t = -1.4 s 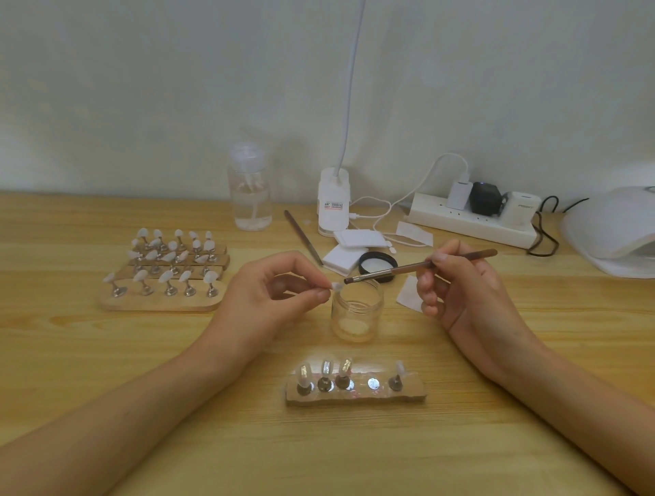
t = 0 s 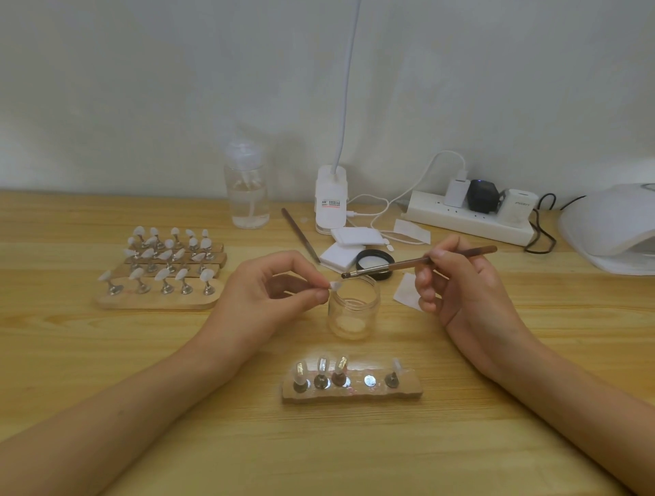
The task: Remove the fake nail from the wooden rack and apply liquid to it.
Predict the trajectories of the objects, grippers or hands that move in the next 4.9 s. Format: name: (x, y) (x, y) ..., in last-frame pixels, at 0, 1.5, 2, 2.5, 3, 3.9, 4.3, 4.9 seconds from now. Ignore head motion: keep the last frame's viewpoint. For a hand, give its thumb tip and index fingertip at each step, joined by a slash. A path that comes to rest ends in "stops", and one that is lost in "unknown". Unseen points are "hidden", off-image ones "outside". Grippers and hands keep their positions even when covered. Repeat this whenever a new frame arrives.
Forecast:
fake nail on metal stand: (334, 285) (332, 285) (315, 263) (334, 287) stops
left hand: (330, 297)/(324, 291) (332, 296)/(327, 292) (310, 272)/(314, 272) (327, 289)/(328, 287) (328, 289)/(329, 288) (328, 292)/(327, 291) stops

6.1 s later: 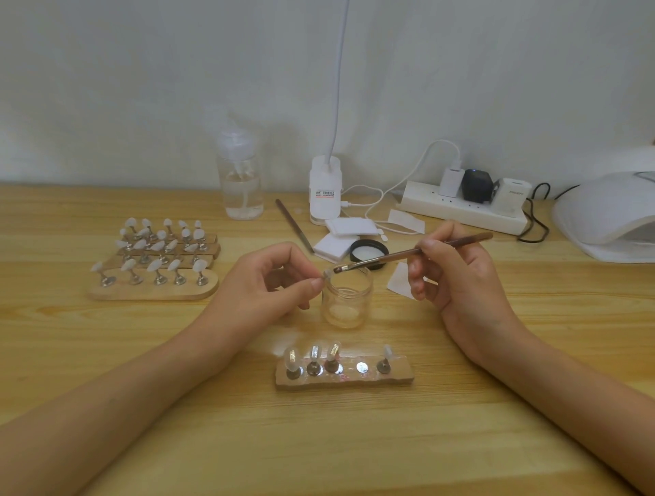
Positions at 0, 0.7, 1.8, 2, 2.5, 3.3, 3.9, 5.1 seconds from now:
brown-handled nail brush: (412, 252) (407, 252) (408, 250) (408, 253) (414, 249) (454, 242) (472, 240) (381, 262)
fake nail on metal stand: (326, 276) (325, 276) (324, 275) (325, 275) (326, 275) (325, 275) (324, 276) (354, 297)
left hand: (325, 282)/(320, 284) (324, 281)/(318, 283) (321, 280)/(319, 280) (321, 279)/(319, 279) (321, 279)/(319, 281) (323, 279)/(317, 281) (326, 277)/(320, 280) (307, 249)/(308, 283)
right hand: (418, 240)/(426, 252) (414, 239)/(420, 253) (416, 235)/(424, 251) (416, 237)/(424, 252) (420, 235)/(425, 248) (454, 228)/(468, 241) (471, 235)/(470, 234) (344, 308)/(346, 297)

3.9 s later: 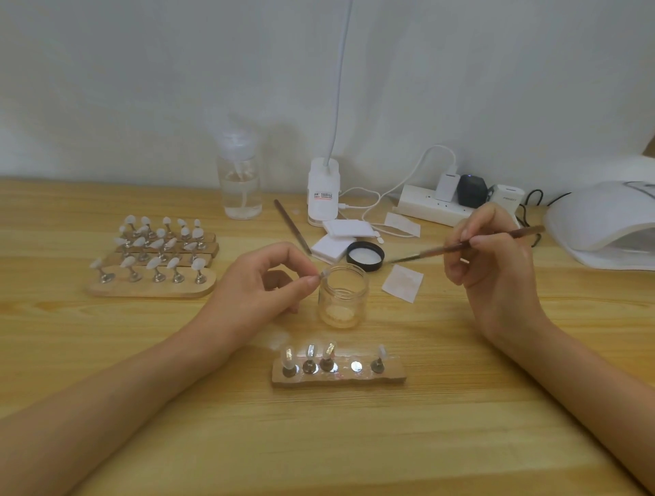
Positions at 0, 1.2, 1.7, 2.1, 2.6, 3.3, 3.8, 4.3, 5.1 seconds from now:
brown-handled nail brush: (466, 244) (377, 264) (388, 322) (408, 316) (407, 296) (444, 204) (399, 256) (425, 237) (406, 257)
fake nail on metal stand: (321, 276) (351, 297) (361, 362) stops
fake nail on metal stand: (379, 360) (379, 360) (379, 360) (380, 358) (378, 335) (305, 243) (311, 262) (317, 263) (323, 274)
left hand: (323, 278)/(317, 280) (305, 250)/(305, 283) (278, 231)/(277, 284) (280, 230)/(280, 284) (302, 249)/(306, 273) (305, 255)/(307, 250) (309, 266)/(311, 261) (317, 272)/(315, 266) (318, 280)/(319, 278)
right hand: (465, 239)/(463, 239) (340, 308)/(342, 298) (357, 372)/(352, 357) (376, 381)/(365, 336) (375, 347)/(375, 336) (437, 177)/(394, 195) (385, 249)/(390, 258) (420, 216)/(410, 236) (413, 243)/(418, 258)

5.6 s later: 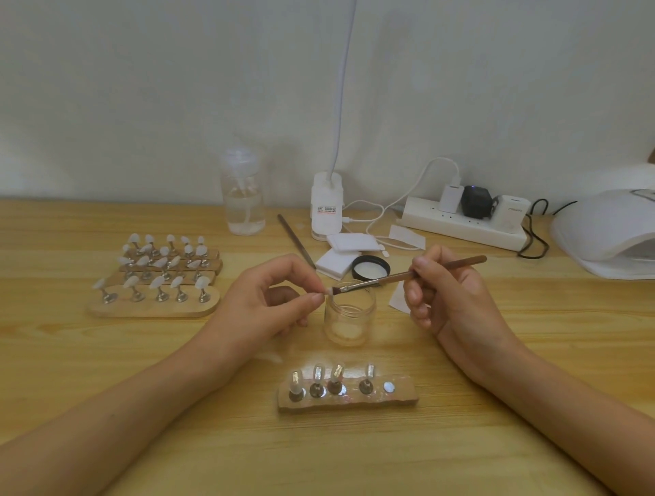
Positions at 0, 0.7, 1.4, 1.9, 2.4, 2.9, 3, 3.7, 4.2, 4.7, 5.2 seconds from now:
brown-handled nail brush: (409, 274) (410, 273) (410, 273) (414, 273) (411, 272) (413, 275) (416, 272) (415, 274) (412, 275) (452, 267) (457, 270)
right hand: (416, 259)/(423, 276) (415, 258)/(421, 274) (415, 259)/(421, 274) (419, 258)/(423, 273) (419, 256)/(424, 273) (418, 259)/(422, 273) (423, 257)/(427, 272) (421, 259)/(427, 274) (416, 260)/(422, 275) (448, 248)/(468, 267) (453, 260)/(465, 266)

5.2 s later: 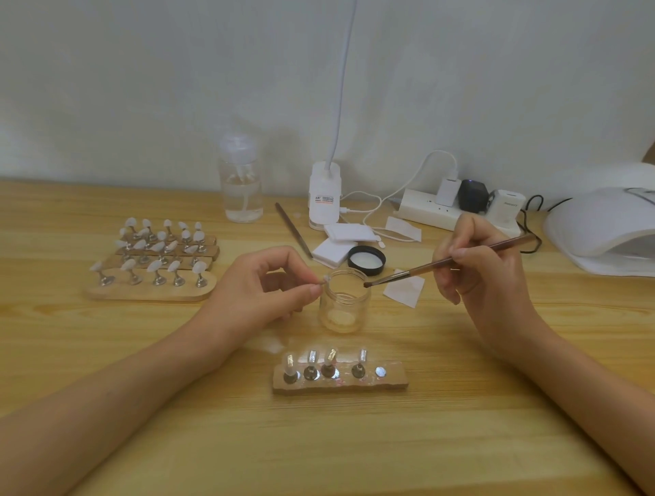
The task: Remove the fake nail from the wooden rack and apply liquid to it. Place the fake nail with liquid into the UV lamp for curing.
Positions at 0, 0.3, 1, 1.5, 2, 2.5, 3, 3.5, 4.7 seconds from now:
brown-handled nail brush: (450, 261) (476, 242) (458, 330) (442, 328) stops
fake nail on metal stand: (360, 365) (360, 365) (360, 365) (360, 365) (360, 365) (360, 365) (360, 365) (583, 327) hidden
fake nail on metal stand: (323, 283) (324, 282) (319, 276) (313, 261) (312, 265) (388, 364) (383, 364) (607, 334) hidden
wavy-edged wooden nail rack: (340, 376) (340, 376) (340, 376) (340, 376) (340, 376) (340, 376) (339, 376) (560, 333) (627, 254)
left hand: (323, 293)/(312, 291) (323, 292)/(314, 290) (318, 283)/(317, 280) (310, 268)/(314, 266) (311, 274)/(304, 273) (292, 246)/(291, 285) (283, 243)/(286, 280) (473, 420)/(472, 417) (585, 356)/(580, 305)
right hand: (447, 251)/(458, 257) (468, 232)/(479, 240) (482, 369)/(442, 338) (435, 296)/(413, 287) (310, 282)/(313, 271) (383, 374)/(396, 368) (378, 397)/(370, 358) (598, 351)/(604, 331) outside

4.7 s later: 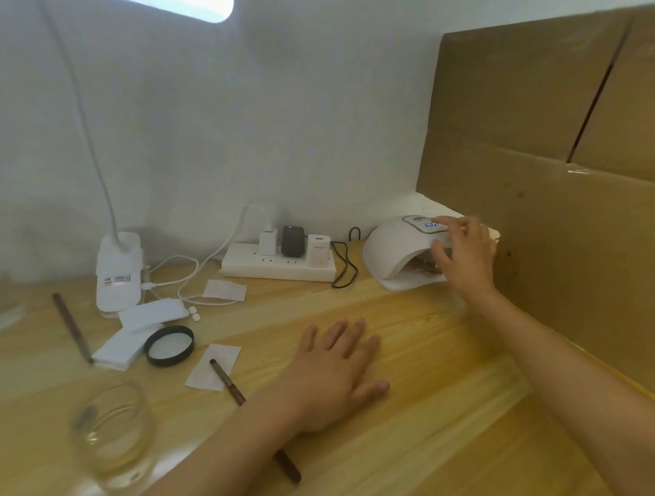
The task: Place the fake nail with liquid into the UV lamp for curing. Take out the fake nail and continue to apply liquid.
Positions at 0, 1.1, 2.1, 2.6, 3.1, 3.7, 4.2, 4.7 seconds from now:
brown-handled nail brush: (253, 417) (253, 417) (253, 417) (253, 417) (253, 417) (238, 395) (166, 339) (153, 363)
fake nail on metal stand: outside outside outside outside outside outside outside (8, 417)
white UV nail lamp: (411, 251) (387, 257) (355, 278) stops
left hand: (383, 381)/(380, 329) (383, 378)/(379, 331) outside outside outside outside (20, 421)/(8, 413) (44, 415)/(43, 404)
right hand: (437, 240)/(436, 227) (387, 233)/(412, 201) outside outside (201, 466)/(178, 454) (229, 368)/(229, 373) (170, 329)/(165, 341) (149, 361)/(144, 369)

